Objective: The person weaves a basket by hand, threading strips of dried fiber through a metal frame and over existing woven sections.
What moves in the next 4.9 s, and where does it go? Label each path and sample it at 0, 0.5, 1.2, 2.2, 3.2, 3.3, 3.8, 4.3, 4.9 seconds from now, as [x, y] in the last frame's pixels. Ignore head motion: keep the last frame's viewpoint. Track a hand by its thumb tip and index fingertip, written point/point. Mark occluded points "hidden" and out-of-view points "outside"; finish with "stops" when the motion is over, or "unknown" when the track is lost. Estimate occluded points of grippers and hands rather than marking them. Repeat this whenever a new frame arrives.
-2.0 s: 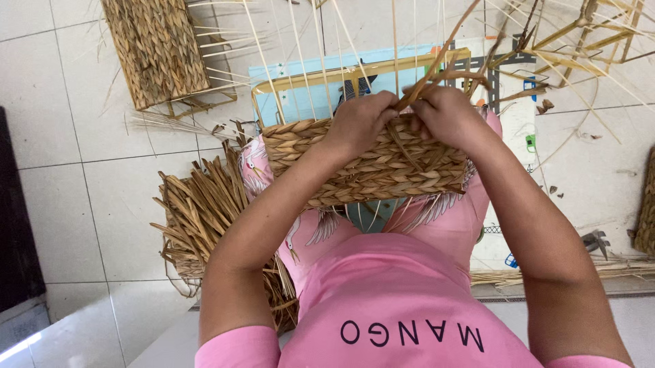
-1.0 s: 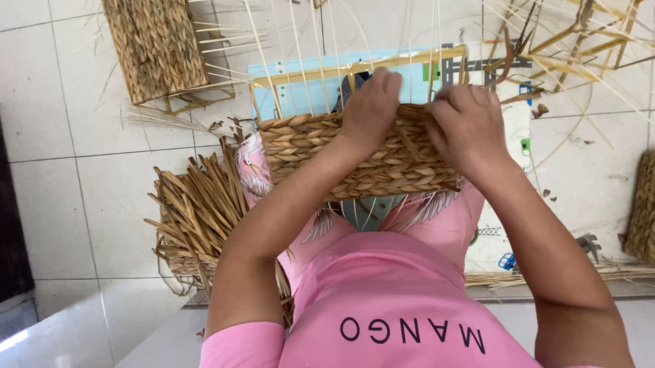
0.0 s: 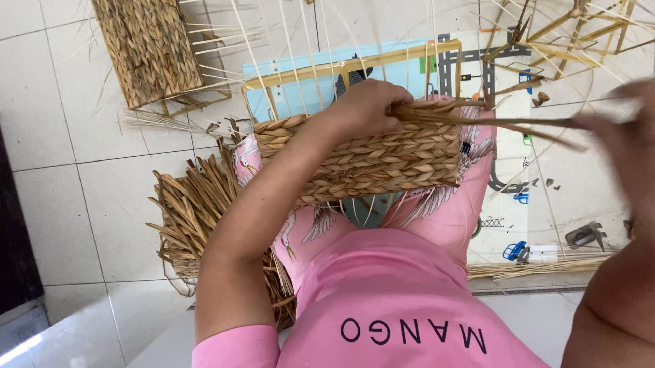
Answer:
brown dried fiber strands: [491, 122] [452, 72] [483, 92] [458, 58] [492, 91] [488, 92] [470, 112] [466, 63] [473, 128]
left hand: [398, 125]/[408, 104] [408, 115]/[404, 107] [408, 95]/[405, 101] [424, 97]/[421, 94] [424, 96]/[418, 99] [428, 93]/[421, 79] [436, 99]/[442, 97] [428, 100]/[426, 90] [437, 100]/[434, 97]
right hand: [581, 113]/[603, 95] [408, 85]/[408, 82] [448, 103]/[452, 95] [442, 106]/[436, 97] [452, 101]/[456, 98] [449, 110]/[457, 103] [469, 100]/[467, 86] [450, 86]/[443, 82] [461, 99]/[468, 70]

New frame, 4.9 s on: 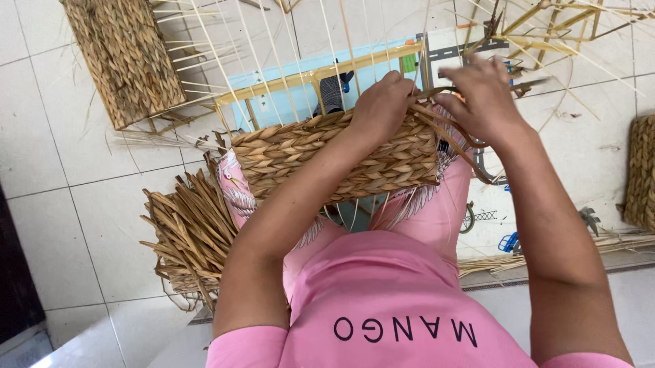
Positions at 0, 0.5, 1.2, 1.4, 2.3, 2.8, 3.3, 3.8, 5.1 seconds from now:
brown dried fiber strands: [450, 125] [452, 128] [476, 56] [477, 57] [484, 55] [420, 56] [422, 63] [430, 99] [425, 97]
left hand: [413, 99]/[410, 96] [412, 104]/[414, 101] [423, 99]/[415, 93] [425, 96]/[416, 92] [413, 89]/[417, 85] [412, 95]/[414, 95] [424, 91]/[425, 93] [435, 78]/[408, 102] [419, 90]/[411, 94]
right hand: [435, 97]/[439, 68] [447, 101]/[448, 99] [431, 116]/[437, 109] [430, 120]/[433, 118] [433, 82]/[429, 68] [430, 75]/[426, 64] [443, 82]/[452, 60] [424, 117]/[434, 102] [427, 80]/[421, 84]

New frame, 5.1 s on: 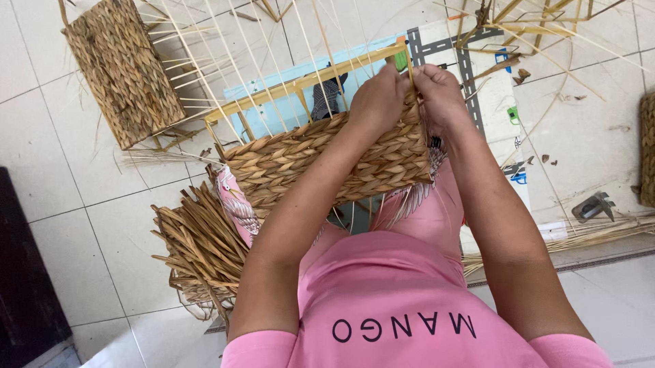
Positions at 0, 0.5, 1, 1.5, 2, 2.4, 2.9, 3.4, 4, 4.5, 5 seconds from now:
partly woven basket on gold metal frame: [323, 138] [322, 141] [320, 141] [316, 146] [312, 151] [317, 153] [313, 133] [338, 60] [345, 123] [341, 115] [347, 124]
brown dried fiber strands: [411, 92] [387, 131] [382, 102] [384, 105] [351, 91] [381, 116] [360, 91] [431, 27] [396, 126] [389, 110] [390, 113]
left hand: [403, 86]/[397, 90] [389, 87]/[371, 66] [373, 164]/[371, 151] [387, 90]/[389, 73] [376, 109]/[367, 80] [363, 119]/[364, 113] [215, 150]/[205, 142] [201, 79]/[181, 61] [259, 131]/[254, 127] [275, 132]/[262, 128] [276, 134]/[258, 125]
right hand: [412, 75]/[407, 79] [407, 78]/[405, 73] [400, 85]/[401, 74] [407, 95]/[408, 86] [395, 96]/[389, 90] [392, 84]/[392, 84] [396, 52]/[393, 53] outside [436, 104]/[435, 104] [426, 83]/[426, 81] [427, 78]/[427, 79]

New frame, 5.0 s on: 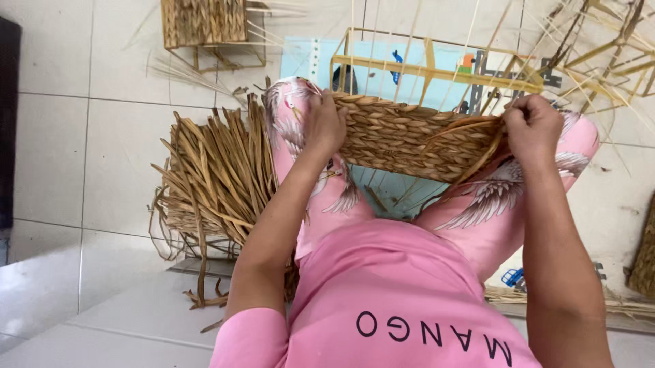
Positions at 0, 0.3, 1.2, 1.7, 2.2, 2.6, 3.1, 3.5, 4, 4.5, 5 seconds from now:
partly woven basket on gold metal frame: [420, 119] [423, 117] [423, 101] [429, 99] [429, 96] [430, 98] [430, 99] [431, 97] [431, 97] [431, 100] [424, 101]
long tan dried fiber strip: hidden hidden hidden hidden hidden hidden hidden hidden [230, 153] [227, 131] [396, 163]
brown dried fiber strands: [463, 125] [471, 117] [469, 112] [479, 120] [479, 111] [482, 111] [483, 111] [484, 111] [482, 113] [476, 115] [472, 115]
left hand: [345, 101]/[327, 86] [347, 97]/[325, 77] [346, 101]/[319, 75] [352, 101]/[322, 71] [233, 127]/[227, 122] [217, 184]/[204, 184] [217, 184]/[211, 183] [226, 166]/[225, 168] [240, 167]/[239, 165] [236, 142]/[242, 143] [363, 176]/[370, 162]
right hand: [517, 104]/[515, 106] [519, 101]/[516, 103] [521, 105]/[513, 105] [531, 116]/[525, 118] [527, 129]/[522, 131] [526, 131]/[521, 133] [527, 143]/[523, 143] [524, 142]/[520, 142] [523, 143]/[520, 143] [519, 139]/[517, 137] [493, 152]/[498, 150]

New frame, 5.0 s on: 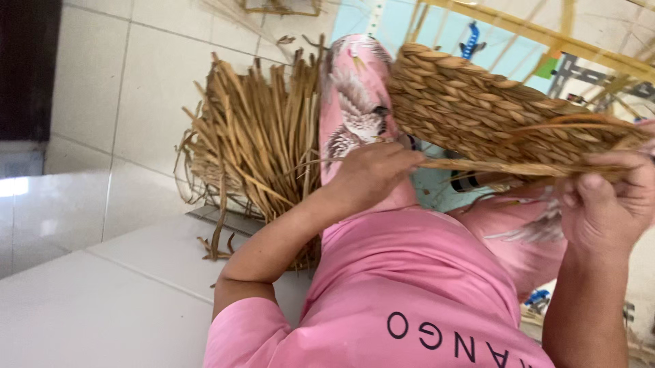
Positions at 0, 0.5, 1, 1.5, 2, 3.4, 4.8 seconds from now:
partly woven basket on gold metal frame: [514, 94] [511, 102] [486, 98] [488, 98] [483, 102] [489, 101] [498, 102]
long tan dried fiber strip: [455, 165] [464, 143] [459, 124] [458, 129] [446, 134] [460, 145] [469, 44]
brown dried fiber strands: [573, 123] [583, 118] [585, 132] [584, 119] [586, 117] [557, 129] [581, 129]
left hand: [411, 173]/[424, 158] [534, 149]/[548, 140] [581, 128]/[583, 120] [596, 147]/[599, 133] [555, 108]/[565, 103] [461, 104]/[456, 107] [567, 150]/[586, 140]
right hand: [589, 174]/[592, 172] [628, 158]/[629, 160] [593, 146]/[599, 137] [611, 114]/[613, 116] [598, 118]/[613, 118] [605, 109]/[603, 106] [580, 113]/[587, 107]

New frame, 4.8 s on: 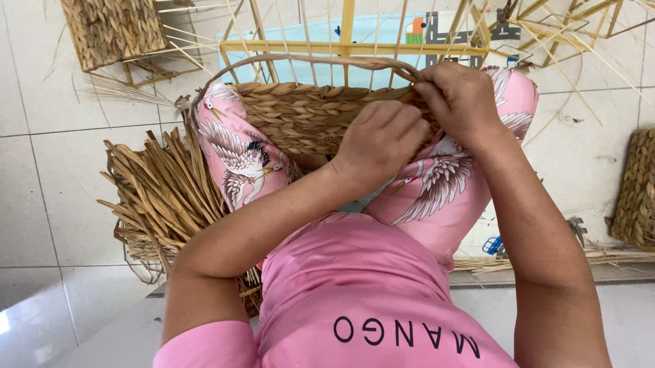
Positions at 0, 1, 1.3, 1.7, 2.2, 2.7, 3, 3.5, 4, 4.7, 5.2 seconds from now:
partly woven basket on gold metal frame: [345, 100] [345, 100] [347, 100] [348, 102] [347, 102] [348, 106] [347, 107] [348, 100] [348, 100] [362, 98] [377, 87]
long tan dried fiber strip: [302, 58] [301, 43] [280, 67] [288, 71] [283, 72] [290, 75] [355, 157] [344, 169] [363, 144] [345, 163] [345, 163]
brown dried fiber strands: [414, 102] [393, 85] [402, 119] [402, 121] [401, 91] [351, 69] [354, 64] hidden hidden hidden hidden
left hand: [409, 124]/[417, 112] [408, 124]/[418, 123] [382, 92]/[387, 82] [406, 131]/[384, 103] [378, 86]/[380, 80] [355, 111]/[361, 94] [335, 181]/[346, 150] [397, 92]/[408, 67] [372, 100]/[376, 76] [155, 123]/[153, 122] [184, 180]/[182, 181]
right hand: [418, 85]/[420, 78] [407, 89]/[415, 84] [415, 83]/[410, 78] [418, 73]/[413, 69] [417, 80]/[426, 69] [392, 87]/[398, 80] [396, 82]/[403, 78] [403, 98]/[407, 90] [400, 101]/[395, 91] [445, 89]/[457, 68] [461, 115]/[456, 118]

